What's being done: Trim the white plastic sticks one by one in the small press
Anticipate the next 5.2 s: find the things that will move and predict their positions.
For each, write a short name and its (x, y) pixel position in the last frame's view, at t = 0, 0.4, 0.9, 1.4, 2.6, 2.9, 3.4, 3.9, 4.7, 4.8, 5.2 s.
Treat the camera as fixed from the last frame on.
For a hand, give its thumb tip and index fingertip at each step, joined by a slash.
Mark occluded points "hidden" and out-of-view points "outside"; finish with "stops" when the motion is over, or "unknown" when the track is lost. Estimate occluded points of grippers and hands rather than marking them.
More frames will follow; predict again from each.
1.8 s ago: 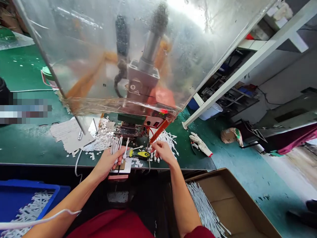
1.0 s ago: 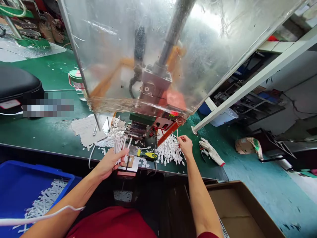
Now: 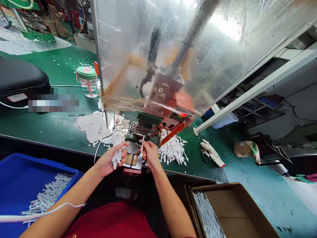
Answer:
bunch of white plastic sticks: (118, 148) (121, 151) (133, 147) (136, 143) (118, 147) (126, 146) (137, 144) (131, 147) (117, 147) (119, 148) (117, 153)
white plastic stick: hidden hidden hidden hidden hidden hidden hidden hidden (177, 154) (159, 160) (136, 168)
left hand: (125, 144)/(128, 145) (131, 149)/(132, 148) (143, 148)/(140, 146) (144, 146)/(136, 154) (128, 146)/(122, 155) (136, 144)/(133, 153) (147, 145)/(142, 151) (141, 148)/(137, 155) (129, 147)/(129, 150) (132, 151)/(134, 150) (131, 159)/(132, 154)
right hand: (143, 140)/(144, 146) (142, 140)/(143, 147) (150, 145)/(149, 150) (180, 142)/(178, 142) (143, 142)/(145, 147) (143, 141)/(145, 147) (154, 151)/(153, 158) (180, 150)/(178, 151) (175, 146)/(176, 147) (158, 153)/(158, 154) (133, 161)/(134, 164)

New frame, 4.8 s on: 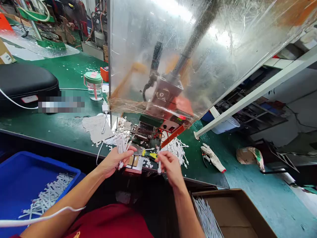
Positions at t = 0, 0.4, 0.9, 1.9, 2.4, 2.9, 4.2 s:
bunch of white plastic sticks: (121, 148) (119, 153) (93, 155) (95, 155) (96, 154) (114, 148) (113, 146)
scraper with yellow and black handle: (148, 154) (148, 154) (146, 153) (155, 145) (159, 152) (144, 155) (151, 157)
white plastic stick: (159, 161) (137, 168) (113, 166) (113, 164) (114, 164) (124, 162) (133, 145)
left hand: (134, 151)/(135, 150) (132, 158)/(133, 155) (108, 151)/(110, 154) (110, 152)/(111, 155) (110, 151)/(113, 154) (125, 147)/(124, 151) (123, 144)/(124, 149)
right hand: (158, 154)/(158, 156) (134, 161)/(135, 164) (151, 158)/(150, 151) (161, 150)/(157, 143) (163, 158)/(164, 152) (149, 159)/(147, 154) (133, 139)/(132, 146)

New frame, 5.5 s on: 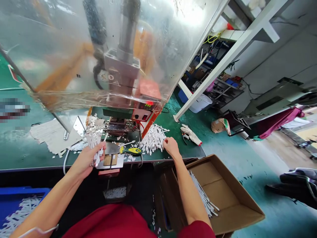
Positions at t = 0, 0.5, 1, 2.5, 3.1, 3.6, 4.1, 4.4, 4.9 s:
bunch of white plastic sticks: (96, 145) (83, 155) (82, 156) (91, 148) (98, 146) (86, 155) (82, 159) (82, 157) (79, 158)
white plastic stick: hidden hidden (164, 131) (106, 145) (107, 139) hidden hidden hidden hidden
white plastic stick: hidden hidden hidden hidden hidden hidden (165, 132) (143, 154) (109, 145)
left hand: (107, 143)/(105, 149) (94, 151)/(97, 146) (92, 152)/(95, 147) (105, 145)/(109, 143) (111, 141)/(107, 147) (99, 151)/(98, 155) (94, 151)/(97, 151) (94, 151)/(98, 149) (91, 149)/(95, 151)
right hand: (165, 141)/(164, 143) (160, 132)/(160, 133) (163, 128)/(164, 130) (108, 140)/(110, 144) (157, 135)/(158, 137) (163, 141)/(162, 139) (165, 133)/(167, 136) (140, 144)/(142, 150) (109, 139)/(110, 147)

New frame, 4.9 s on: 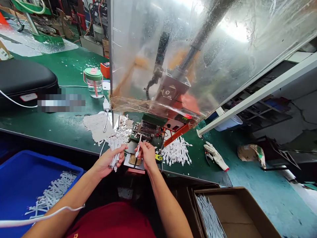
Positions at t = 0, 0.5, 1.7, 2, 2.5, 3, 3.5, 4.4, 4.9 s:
bunch of white plastic sticks: (115, 151) (116, 151) (132, 145) (122, 147) (118, 149) (117, 149) (125, 145) (130, 147) (121, 148)
white plastic stick: hidden hidden hidden (183, 156) (147, 149) (139, 146) (139, 146) (140, 145) hidden
left hand: (125, 146)/(127, 149) (126, 147)/(126, 151) (142, 145)/(137, 149) (133, 146)/(131, 151) (128, 146)/(128, 148) (127, 146)/(127, 149) (136, 144)/(136, 143) (141, 147)/(136, 152) (130, 145)/(132, 144)
right hand: (140, 141)/(139, 148) (138, 140)/(137, 146) (177, 151)/(179, 156) (181, 149)/(183, 149) (149, 145)/(148, 151) (141, 139)/(141, 146) (141, 138)/(140, 144) (184, 150)/(183, 152) (146, 145)/(146, 150)

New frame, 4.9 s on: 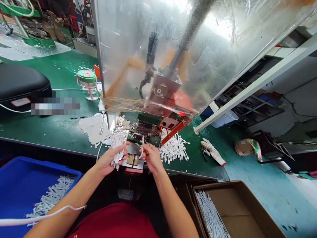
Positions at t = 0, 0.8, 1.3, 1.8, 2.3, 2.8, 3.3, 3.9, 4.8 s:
bunch of white plastic sticks: (117, 148) (119, 147) (130, 146) (127, 144) (120, 149) (116, 150) (118, 150) (131, 146) (122, 146)
white plastic stick: (142, 147) (137, 146) (139, 142) (136, 141) (131, 141) hidden hidden hidden hidden
white plastic stick: hidden hidden hidden hidden (154, 153) (139, 146) (139, 146) (141, 143) (132, 141)
left hand: (126, 145)/(129, 144) (130, 144)/(128, 150) (139, 145)/(138, 146) (138, 143)/(135, 147) (131, 149)/(132, 145) (125, 148)/(127, 147) (129, 145)/(125, 154) (142, 145)/(140, 148) (134, 146)/(132, 149)
right hand: (143, 144)/(143, 149) (139, 139)/(139, 145) (167, 144)/(165, 147) (183, 146)/(183, 149) (154, 147)/(155, 150) (140, 140)/(141, 146) (140, 139)/(141, 145) (174, 147)/(172, 149) (186, 145)/(186, 146)

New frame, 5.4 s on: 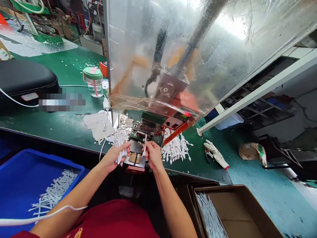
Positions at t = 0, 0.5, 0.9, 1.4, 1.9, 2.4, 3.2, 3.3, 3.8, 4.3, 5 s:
bunch of white plastic sticks: (120, 145) (121, 146) (126, 144) (136, 144) (127, 143) (122, 147) (130, 145) (133, 144) (138, 143) (131, 145) (122, 143)
white plastic stick: (145, 145) (142, 144) (142, 144) (144, 141) (136, 137) hidden hidden hidden hidden hidden hidden
white plastic stick: hidden hidden hidden hidden (185, 144) (145, 146) (145, 145) (145, 145) (146, 141) (141, 139) (132, 136)
white plastic stick: hidden hidden hidden hidden hidden hidden hidden hidden hidden (184, 144) (148, 147)
left hand: (131, 143)/(129, 146) (132, 144)/(129, 147) (138, 142)/(135, 148) (146, 143)/(143, 147) (138, 144)/(136, 145) (130, 143)/(130, 145) (141, 146)/(139, 148) (143, 145)/(141, 147) (149, 145)/(143, 146) (143, 147)/(138, 149) (134, 144)/(132, 144)
right hand: (145, 140)/(146, 147) (144, 139)/(144, 145) (143, 138)/(145, 144) (179, 147)/(178, 149) (185, 146)/(185, 148) (146, 140)/(147, 147) (145, 138)/(147, 145) (145, 138)/(148, 145) (176, 148)/(175, 153) (187, 148)/(185, 149) (149, 142)/(150, 147)

